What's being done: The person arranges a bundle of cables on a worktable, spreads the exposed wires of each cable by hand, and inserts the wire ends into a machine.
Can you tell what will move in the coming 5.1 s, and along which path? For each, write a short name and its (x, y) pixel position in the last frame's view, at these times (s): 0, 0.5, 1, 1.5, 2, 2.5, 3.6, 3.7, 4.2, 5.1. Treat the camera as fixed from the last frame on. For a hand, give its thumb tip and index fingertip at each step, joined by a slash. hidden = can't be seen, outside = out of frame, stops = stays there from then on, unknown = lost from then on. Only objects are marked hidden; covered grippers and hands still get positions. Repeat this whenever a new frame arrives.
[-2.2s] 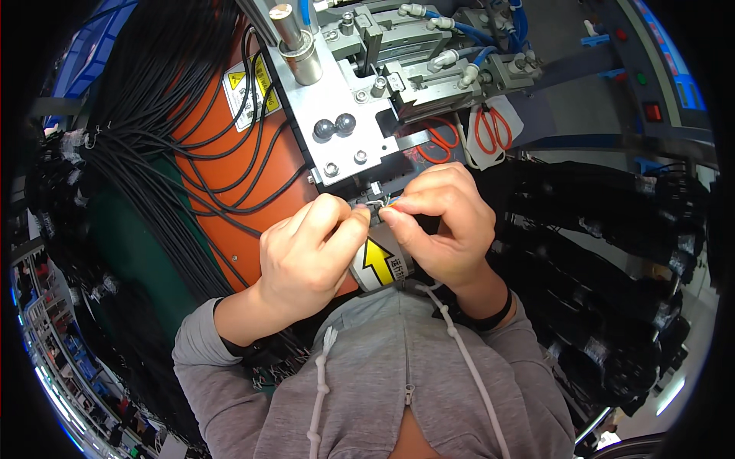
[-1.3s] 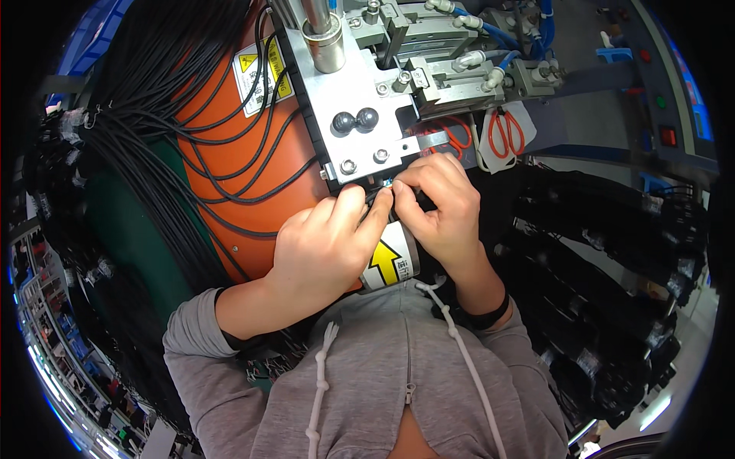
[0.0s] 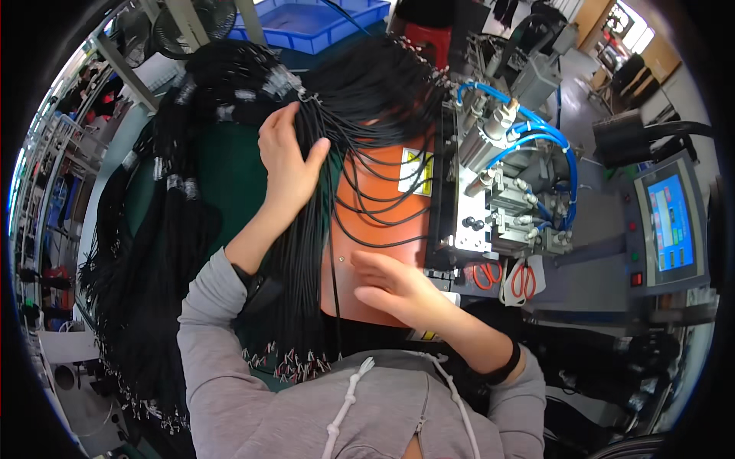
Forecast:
bundle of black cables with colored wire ends: (308, 212) (320, 177) (310, 173) (322, 177) (360, 203) (370, 226) (374, 226) (370, 225) (370, 226) (357, 240)
smaller bunch of black cables: hidden hidden hidden (280, 189) (254, 212) (318, 210) stops
left hand: (325, 140)/(313, 112) (306, 92)/(316, 101) (306, 148)/(304, 152) (298, 147)/(294, 150) (267, 188)/(282, 193) (416, 285)/(444, 275) (445, 291)/(460, 278) (445, 290)/(457, 274) (448, 287)/(456, 273) (428, 292)/(451, 280)
right hand: (366, 288)/(363, 253) (310, 167)/(329, 164) (302, 165)/(310, 163) (312, 156)/(313, 159) (347, 215)/(338, 210) (438, 316)/(414, 310) (455, 299)/(468, 293) (463, 289)/(478, 282) (459, 286)/(470, 280) (460, 278)/(466, 283)

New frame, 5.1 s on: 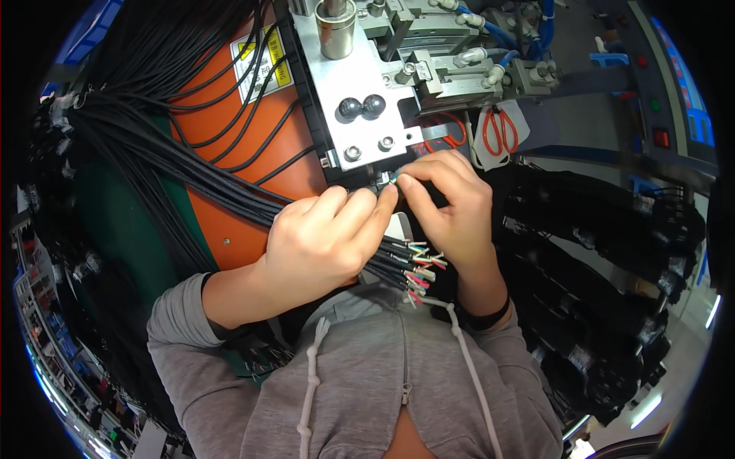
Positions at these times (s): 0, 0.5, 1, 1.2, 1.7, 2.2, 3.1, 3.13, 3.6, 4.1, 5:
bundle of black cables with colored wire ends: (239, 197) (237, 200) (225, 200) (219, 196) (229, 188) (235, 193) (236, 210) (236, 209) (233, 197) (219, 196) (228, 192)
left hand: (359, 223)/(386, 192) (355, 212)/(378, 182) (331, 212)/(341, 190) (346, 212)/(358, 186) (365, 217)/(373, 191) (362, 219)/(375, 196) (357, 220)/(376, 185) (356, 220)/(376, 185) (356, 209)/(376, 180) (343, 211)/(351, 191) (371, 217)/(373, 200)
right hand: (401, 179)/(414, 183) (394, 177)/(399, 177) (395, 171)/(398, 165) (375, 229)/(382, 217) (385, 211)/(404, 189) (390, 206)/(406, 194) (395, 182)/(405, 183) (395, 182)/(404, 182) (393, 174)/(398, 174) (395, 212)/(400, 206) (389, 206)/(403, 193)

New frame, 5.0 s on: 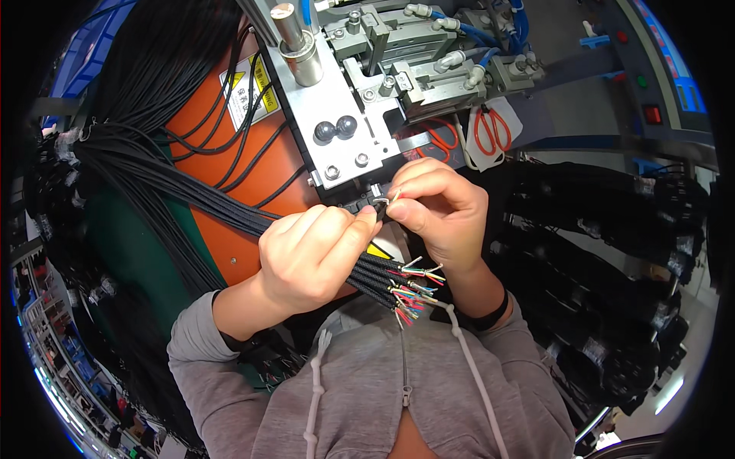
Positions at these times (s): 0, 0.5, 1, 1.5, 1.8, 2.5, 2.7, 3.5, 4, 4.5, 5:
left hand: (364, 227)/(363, 210) (355, 239)/(375, 206) (354, 233)/(369, 197) (342, 230)/(352, 202) (349, 237)/(359, 206) (369, 232)/(366, 212) (368, 232)/(361, 221) (359, 237)/(381, 205) (350, 229)/(367, 197) (338, 229)/(347, 204) (373, 229)/(375, 206)
right hand: (379, 215)/(392, 201) (396, 204)/(408, 204) (387, 186)/(394, 187) (382, 180)/(390, 180) (392, 248)/(391, 233) (386, 226)/(386, 203) (378, 233)/(378, 209) (396, 207)/(407, 204) (388, 183)/(394, 186) (386, 186)/(393, 182) (390, 225)/(399, 197)

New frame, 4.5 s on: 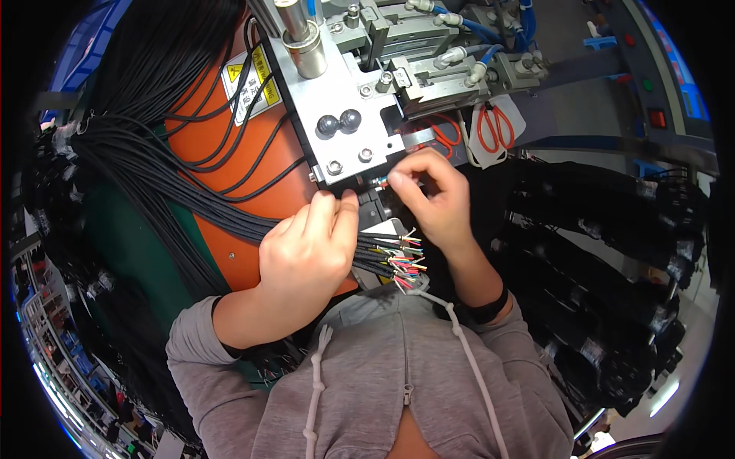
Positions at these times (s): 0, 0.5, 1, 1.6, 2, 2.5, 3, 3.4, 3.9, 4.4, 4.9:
left hand: (339, 224)/(349, 198) (376, 224)/(379, 201) (366, 222)/(364, 211) (354, 230)/(377, 195) (351, 223)/(370, 191) (336, 219)/(343, 198) (366, 235)/(376, 207) (361, 234)/(373, 208) (361, 230)/(373, 208) (354, 226)/(383, 202) (356, 232)/(389, 204)
right hand: (389, 181)/(396, 177) (394, 221)/(404, 192) (395, 206)/(406, 200) (393, 184)/(401, 184) (388, 180)/(396, 182) (392, 181)/(398, 178) (391, 233)/(401, 209) (386, 237)/(392, 197) (390, 214)/(407, 201) (402, 207)/(413, 200) (402, 208)/(409, 205)

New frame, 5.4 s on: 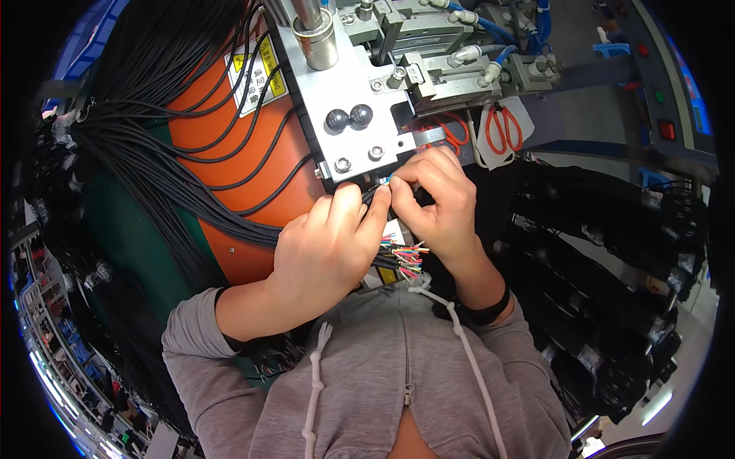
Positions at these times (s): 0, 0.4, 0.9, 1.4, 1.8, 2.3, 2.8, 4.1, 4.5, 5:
bundle of black cables with colored wire ends: (235, 225) (230, 225) (226, 219) (228, 214) (232, 215) (230, 213) (234, 212) (191, 200) (195, 192) (197, 196)
left hand: (357, 224)/(374, 190) (352, 213)/(364, 189) (355, 219)/(361, 197) (372, 222)/(367, 203) (363, 221)/(364, 208) (360, 226)/(388, 196) (360, 216)/(376, 184) (379, 228)/(399, 198) (375, 229)/(385, 200) (383, 230)/(379, 209)
right hand: (396, 178)/(405, 182) (388, 177)/(399, 178) (382, 234)/(386, 217) (389, 207)/(401, 195) (392, 204)/(407, 200) (402, 189)/(411, 191) (399, 176)/(405, 177) (407, 210)/(422, 201) (400, 224)/(421, 208) (392, 214)/(405, 204)

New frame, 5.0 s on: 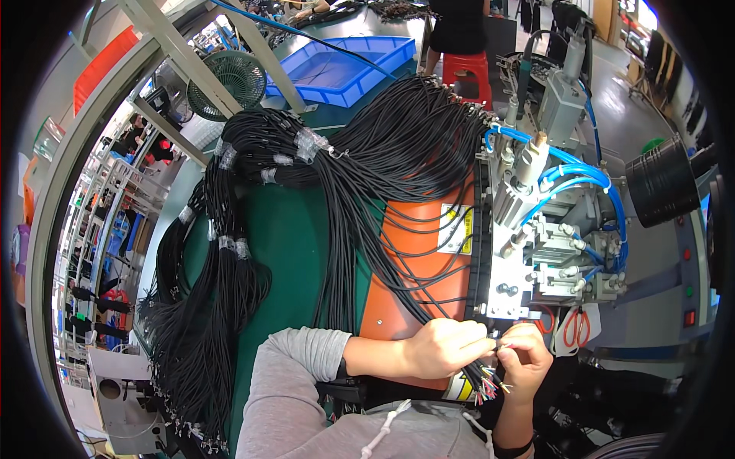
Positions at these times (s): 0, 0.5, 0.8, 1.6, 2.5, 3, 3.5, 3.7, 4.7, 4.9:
bundle of black cables with colored wire ends: (388, 273) (397, 279) (410, 298) (408, 296) (420, 297) (412, 295) (412, 297) (412, 298) (402, 305) (402, 300)
left hand: (482, 356)/(488, 341) (468, 347)/(489, 330) (468, 350)/(491, 338) (474, 343)/(492, 331) (483, 357)/(499, 342) (477, 351)/(484, 341) (475, 350)/(488, 340) (475, 348)/(489, 339) (467, 345)/(492, 334) (471, 343)/(491, 331)
right hand: (492, 348)/(503, 345) (500, 337)/(510, 339) (497, 355)/(504, 357) (500, 335)/(505, 336) (495, 359)/(508, 348) (493, 347)/(505, 346) (492, 350)/(506, 348) (501, 348)/(511, 348) (497, 338)/(501, 337) (502, 330)/(504, 332)

